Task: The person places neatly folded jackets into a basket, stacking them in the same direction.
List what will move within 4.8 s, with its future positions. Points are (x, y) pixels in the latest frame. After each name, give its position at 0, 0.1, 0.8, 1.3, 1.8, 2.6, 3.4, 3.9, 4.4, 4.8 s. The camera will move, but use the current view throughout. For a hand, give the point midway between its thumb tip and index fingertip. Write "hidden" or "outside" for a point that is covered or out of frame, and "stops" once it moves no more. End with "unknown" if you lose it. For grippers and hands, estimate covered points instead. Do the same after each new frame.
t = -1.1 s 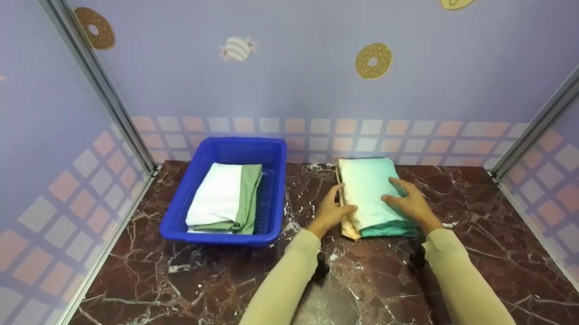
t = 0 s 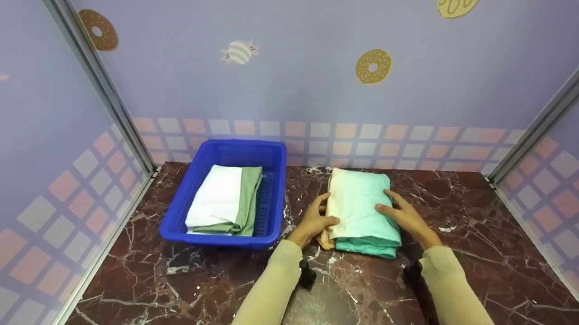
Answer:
folded mint and peach jacket: (361, 210) (361, 212) (354, 220) (354, 221) (356, 221) (360, 210) (347, 205) (328, 191) (303, 183) (280, 178)
left hand: (331, 203) (330, 204) (324, 206) (324, 208) (326, 205) (329, 196) (315, 190) (294, 177) (269, 164) (247, 159)
right hand: (377, 192) (377, 193) (372, 205) (372, 205) (374, 201) (379, 192) (372, 186) (352, 172) (329, 162) (305, 161)

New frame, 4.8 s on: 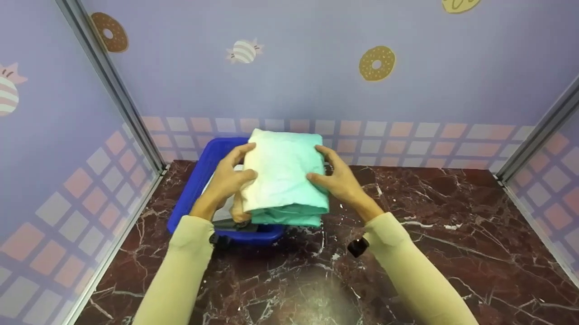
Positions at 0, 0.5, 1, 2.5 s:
folded mint and peach jacket: (284, 175) (256, 178) (240, 178) (234, 188)
left hand: (252, 156) (226, 159) (210, 157) (203, 173)
right hand: (308, 158) (282, 162) (267, 163) (255, 183)

